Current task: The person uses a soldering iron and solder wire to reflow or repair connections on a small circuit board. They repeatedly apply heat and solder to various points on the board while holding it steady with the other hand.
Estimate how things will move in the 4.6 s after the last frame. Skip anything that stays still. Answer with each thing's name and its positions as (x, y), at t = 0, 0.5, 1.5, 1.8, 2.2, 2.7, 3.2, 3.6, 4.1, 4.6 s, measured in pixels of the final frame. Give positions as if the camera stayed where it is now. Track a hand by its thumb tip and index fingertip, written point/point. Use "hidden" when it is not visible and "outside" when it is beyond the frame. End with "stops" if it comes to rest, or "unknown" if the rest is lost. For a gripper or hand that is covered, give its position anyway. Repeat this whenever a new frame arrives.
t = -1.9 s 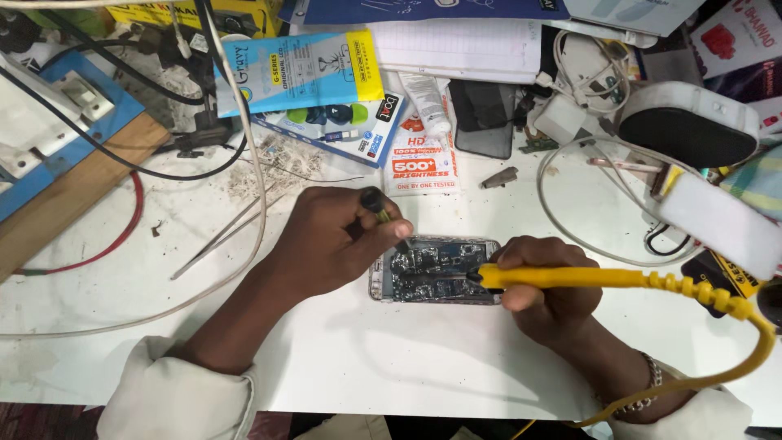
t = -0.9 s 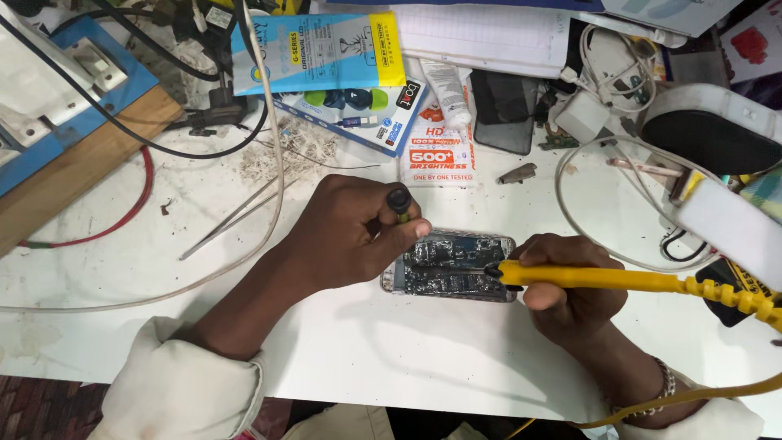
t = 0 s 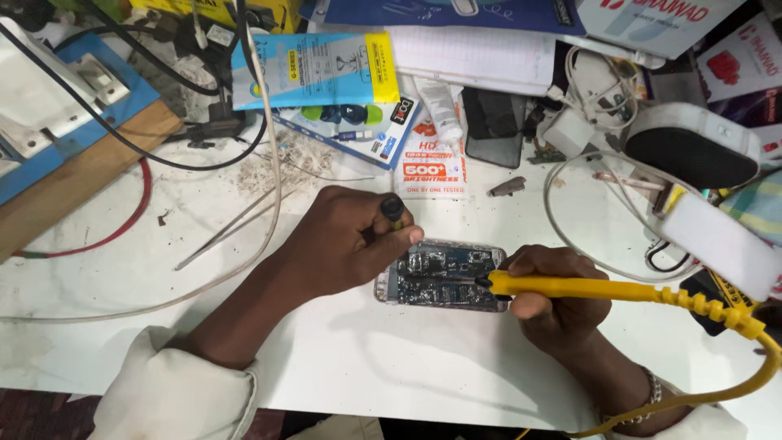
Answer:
yellow soldering iron: (574, 287) (586, 277) (590, 275) (587, 274) (586, 269) (600, 264) (595, 257) (599, 260) (598, 263) (608, 258)
left hand: (416, 237)/(379, 244) (418, 240)/(384, 243) (409, 234)/(389, 235) (413, 235)/(385, 238) (410, 241)/(391, 233) (410, 244)/(392, 239) (411, 239)/(388, 242) (414, 235)/(392, 234) stops
right hand: (517, 313)/(523, 266) (540, 296)/(539, 258) (560, 298)/(545, 260) (560, 279)/(545, 255) (561, 268)/(542, 255) (583, 259)/(559, 252) (571, 248)/(549, 256) (575, 254)/(551, 252) (570, 253)/(551, 252) (581, 244)/(564, 249)

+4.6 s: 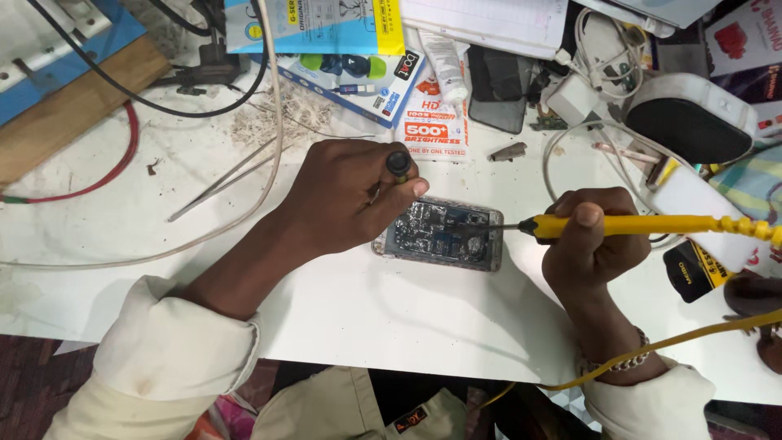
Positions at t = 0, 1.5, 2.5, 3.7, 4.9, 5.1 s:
yellow soldering iron: (616, 225) (614, 205) (613, 211) (609, 205) (597, 205) (590, 202)
right hand: (593, 209)/(570, 215) (590, 178)/(568, 204) (597, 182)/(568, 207) (584, 174)/(568, 206) (579, 183)/(555, 206) (573, 181)/(548, 203)

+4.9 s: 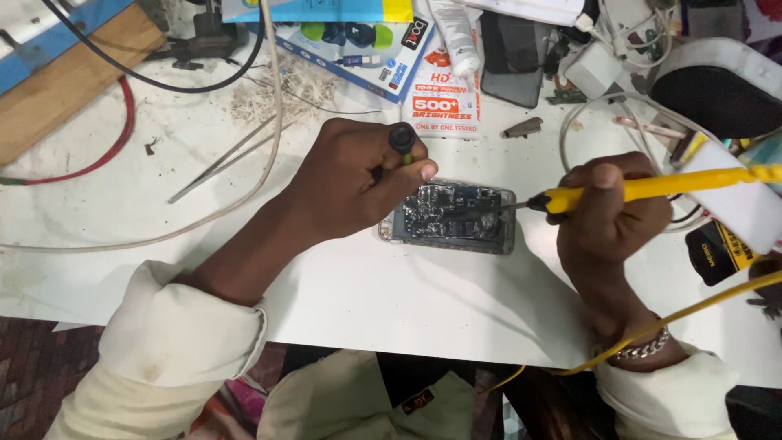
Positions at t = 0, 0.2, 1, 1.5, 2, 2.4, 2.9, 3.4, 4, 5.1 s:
yellow soldering iron: (631, 189) (623, 186) (626, 195) (634, 195) (632, 195) (638, 193) (640, 193) (641, 187) (642, 180) (631, 172)
left hand: (435, 169)/(389, 180) (436, 175)/(418, 174) (431, 170)/(386, 189) (429, 170)/(416, 177) (430, 164)/(396, 182) (429, 163)/(405, 176) (430, 164)/(398, 177) (426, 154)/(395, 174) (424, 151)/(378, 176) (430, 160)/(394, 182)
right hand: (612, 166)/(582, 190) (605, 163)/(573, 186) (610, 176)/(576, 186) (621, 177)/(576, 189) (619, 183)/(581, 187) (633, 184)/(585, 184) (638, 183)/(591, 181) (644, 179)/(586, 180) (646, 171)/(583, 174) (633, 159)/(574, 168)

